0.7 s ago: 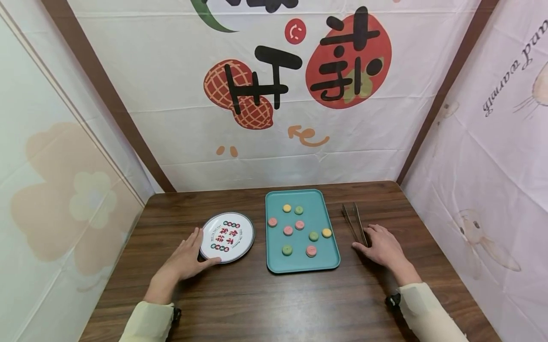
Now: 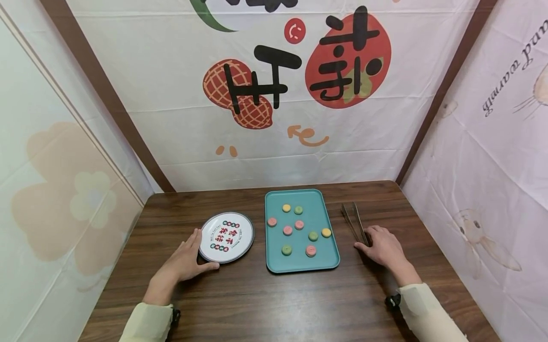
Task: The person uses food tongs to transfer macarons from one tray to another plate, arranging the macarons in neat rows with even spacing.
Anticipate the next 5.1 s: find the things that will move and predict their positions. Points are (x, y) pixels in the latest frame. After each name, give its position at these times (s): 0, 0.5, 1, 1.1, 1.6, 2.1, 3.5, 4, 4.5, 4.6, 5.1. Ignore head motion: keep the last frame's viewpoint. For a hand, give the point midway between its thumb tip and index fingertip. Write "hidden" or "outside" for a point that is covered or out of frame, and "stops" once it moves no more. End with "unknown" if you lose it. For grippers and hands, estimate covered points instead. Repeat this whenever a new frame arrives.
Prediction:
metal food tongs: (356, 224) (357, 223) (358, 223) (358, 223) (358, 223) (358, 221) (359, 219) (357, 217) (352, 215) (351, 215) (336, 217)
right hand: (349, 237) (352, 239) (353, 240) (353, 240) (355, 238) (357, 235) (358, 227) (357, 224) (350, 222) (348, 223) (336, 224)

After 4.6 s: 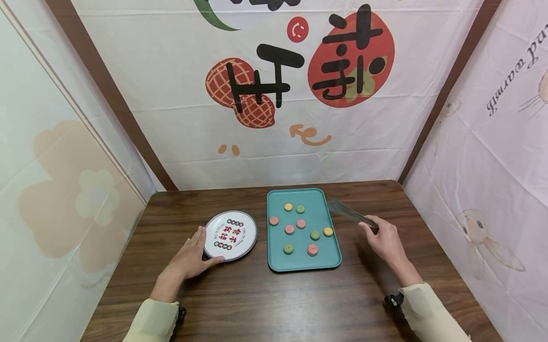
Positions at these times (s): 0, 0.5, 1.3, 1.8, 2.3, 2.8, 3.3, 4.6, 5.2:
metal food tongs: (353, 215) (338, 216) (327, 216) (322, 214) (320, 213) (320, 213) (320, 213) (317, 214) (309, 214)
green macaron: (301, 208) (301, 208) (301, 208) (301, 208) (301, 208) (301, 208) (300, 208) (295, 209) (287, 209)
right hand: (350, 222) (338, 223) (326, 220) (323, 218) (320, 217) (319, 217) (319, 217) (316, 218) (309, 218)

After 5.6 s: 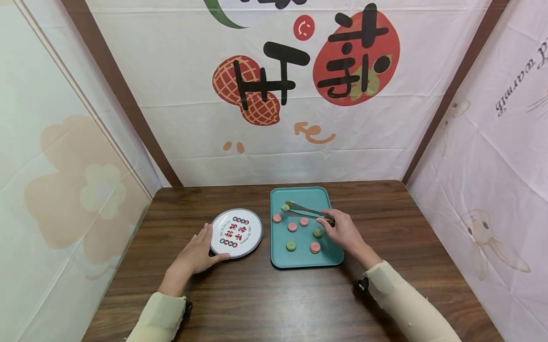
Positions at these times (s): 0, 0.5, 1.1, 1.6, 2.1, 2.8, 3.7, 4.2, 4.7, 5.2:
metal food tongs: (308, 212) (302, 213) (296, 216) (288, 217) (283, 218) (274, 218) (265, 218) (260, 218) (256, 218) (254, 219)
green macaron: (285, 208) (277, 210) (270, 214) (262, 216) (257, 216) (249, 216) (241, 218) (237, 218) (234, 219) (233, 220)
right hand: (307, 217) (300, 218) (294, 220) (286, 221) (281, 220) (272, 220) (263, 219) (260, 218) (255, 218) (253, 219)

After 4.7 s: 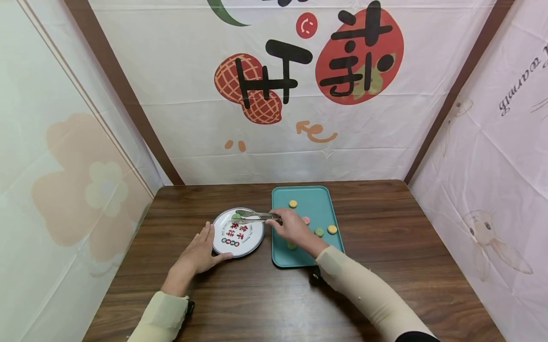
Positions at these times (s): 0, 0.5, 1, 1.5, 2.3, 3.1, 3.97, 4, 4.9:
metal food tongs: (258, 217) (255, 218) (254, 218) (253, 217) (261, 214) (274, 212) (292, 208) (293, 208) (307, 205)
right hand: (256, 217) (255, 218) (253, 219) (252, 219) (260, 215) (273, 214) (291, 210) (292, 210) (305, 209)

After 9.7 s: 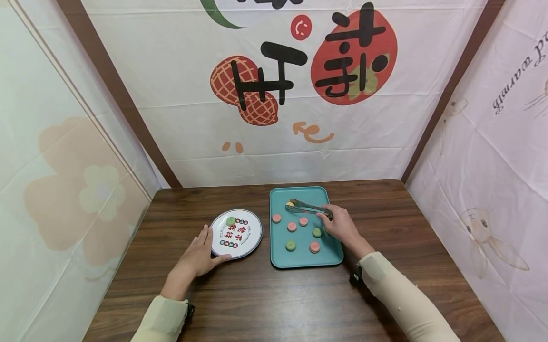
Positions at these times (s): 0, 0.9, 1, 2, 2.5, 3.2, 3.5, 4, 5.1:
metal food tongs: (308, 208) (307, 209) (307, 209) (300, 210) (296, 212) (289, 213) (285, 214) (281, 216) (270, 219)
yellow macaron: (289, 203) (287, 205) (286, 205) (279, 206) (274, 208) (265, 211) (261, 212) (257, 213) (247, 218)
right hand: (307, 211) (306, 212) (306, 212) (300, 213) (296, 214) (288, 216) (285, 216) (280, 217) (269, 219)

